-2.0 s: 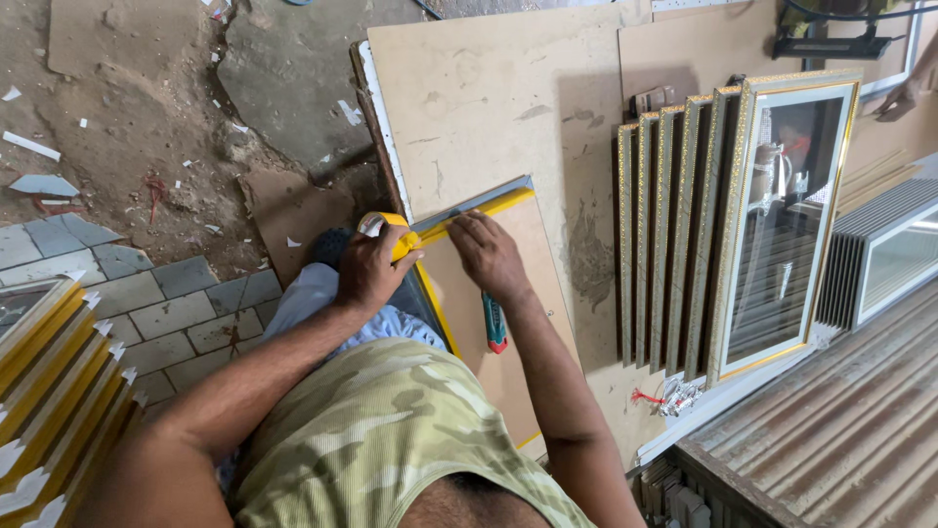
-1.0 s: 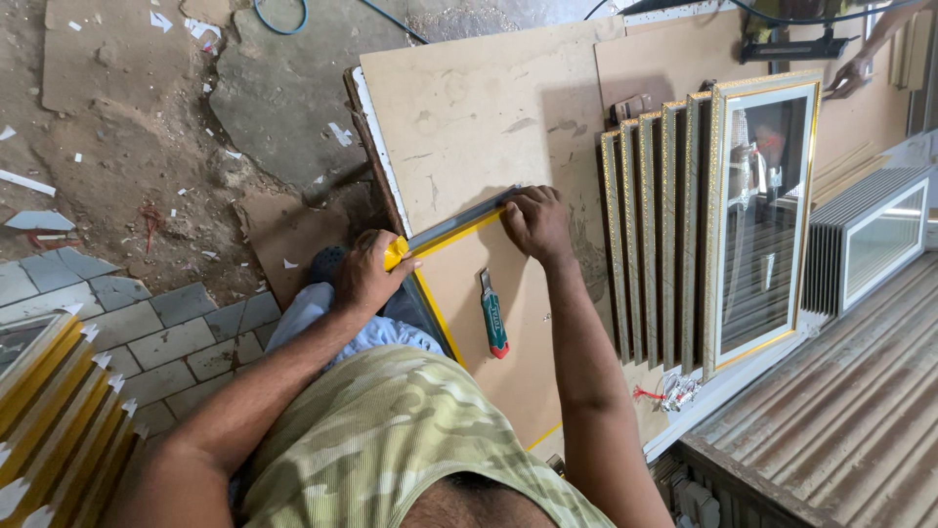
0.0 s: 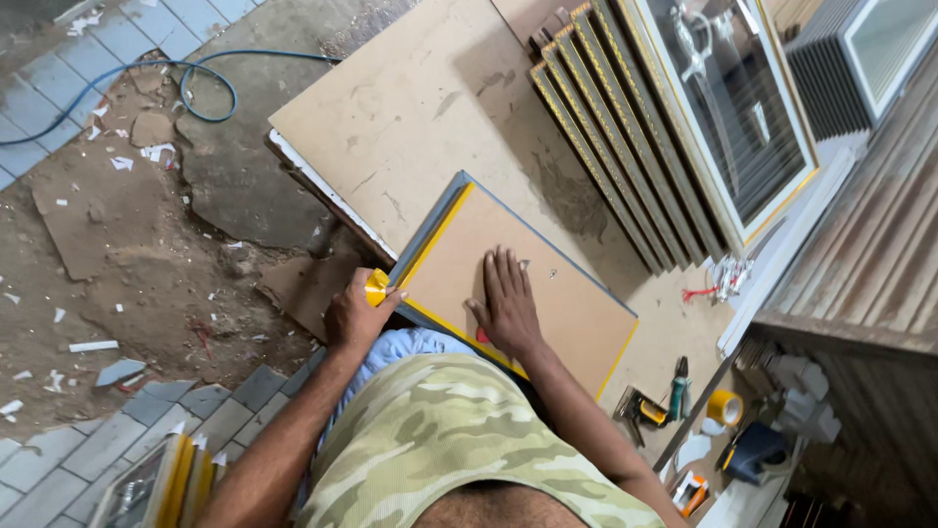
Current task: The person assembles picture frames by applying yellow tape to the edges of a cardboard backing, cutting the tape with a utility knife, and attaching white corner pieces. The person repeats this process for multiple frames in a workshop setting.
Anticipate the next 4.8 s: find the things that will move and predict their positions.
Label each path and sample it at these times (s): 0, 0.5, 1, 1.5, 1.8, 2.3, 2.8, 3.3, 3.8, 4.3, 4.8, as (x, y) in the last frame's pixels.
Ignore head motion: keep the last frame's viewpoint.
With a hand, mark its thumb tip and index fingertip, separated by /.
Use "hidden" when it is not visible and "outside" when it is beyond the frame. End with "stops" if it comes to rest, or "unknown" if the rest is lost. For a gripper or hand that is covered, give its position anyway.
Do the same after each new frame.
picture frame with cardboard backing: (516, 290) (547, 309) stops
yellow tape roll: (374, 287) (519, 307) (506, 292) (456, 222) (454, 221) (451, 228) (454, 228) (471, 193) (417, 190) stops
teal and red utility knife: (484, 326) (559, 346) stops
left hand: (404, 291)/(376, 276) (521, 316)/(517, 302) (528, 317)/(527, 289) (477, 238)/(467, 219) (473, 235)/(463, 218) (465, 237)/(457, 225) (469, 237)/(459, 225) (496, 216)/(480, 208) (437, 210)/(427, 202) (433, 207)/(425, 192) (432, 209)/(422, 193)
right hand: (475, 296)/(498, 253) (544, 326)/(553, 310) (605, 351)/(604, 353) (605, 330)/(606, 332) (600, 326)/(600, 329) (582, 318)/(609, 312) (539, 319)/(584, 312) (552, 323)/(593, 320) (564, 321)/(597, 320) (560, 322)/(593, 321) (418, 234)/(479, 231)

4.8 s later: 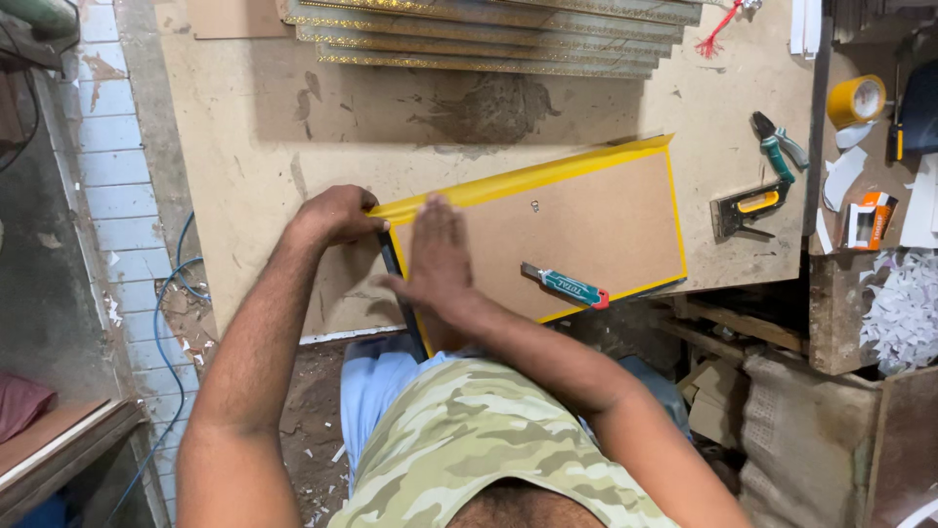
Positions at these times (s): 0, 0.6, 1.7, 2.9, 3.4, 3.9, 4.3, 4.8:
picture frame with cardboard backing: (535, 242) (535, 242) (535, 242) (535, 242) (535, 242) (535, 242) (535, 242) (566, 254)
teal and red utility knife: (566, 285) (549, 286) (416, 268) (459, 286) stops
left hand: (383, 226)/(369, 211) (389, 228)/(373, 212) (381, 216)/(373, 201) (418, 227)/(408, 210) (431, 239)/(422, 225) (432, 243)/(422, 229) (423, 233)/(410, 218) (420, 242)/(381, 223)
right hand: (384, 272)/(435, 200) (543, 309)/(560, 278) (406, 262)/(424, 262) (595, 185)/(596, 169) (641, 174)/(642, 165) (486, 222)/(469, 204) (663, 149)/(662, 138) (654, 197)/(685, 154)

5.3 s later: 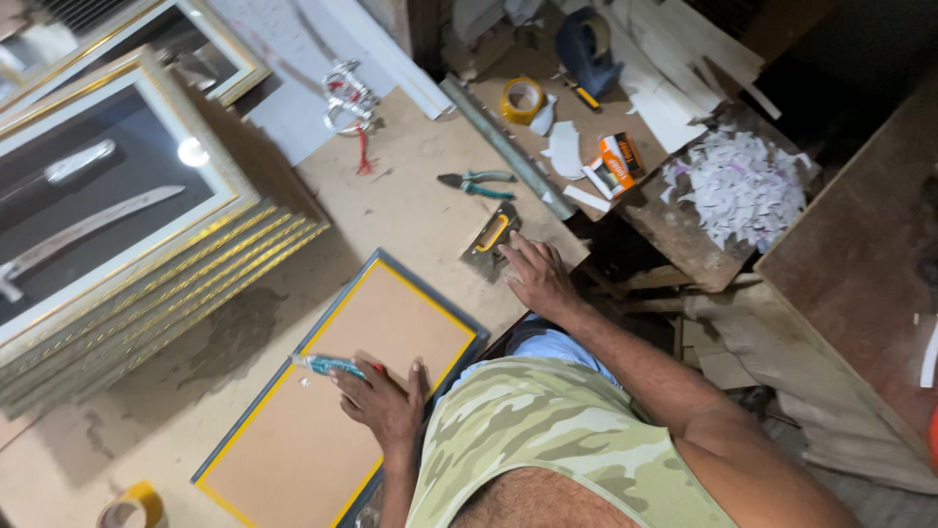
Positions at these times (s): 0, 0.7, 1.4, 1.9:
picture frame with cardboard backing: (337, 399) (346, 397) (416, 373) (408, 371)
teal and red utility knife: (337, 367) (558, 181) stops
white corner piece: (564, 150) (581, 149) (606, 150) (531, 220)
left hand: (415, 368)/(352, 364) (423, 413)/(395, 380) (490, 302)/(481, 282) (492, 254)/(463, 233)
right hand: (508, 281)/(506, 246) (580, 186)/(583, 177) (611, 166)/(610, 161) (500, 239)/(499, 227)

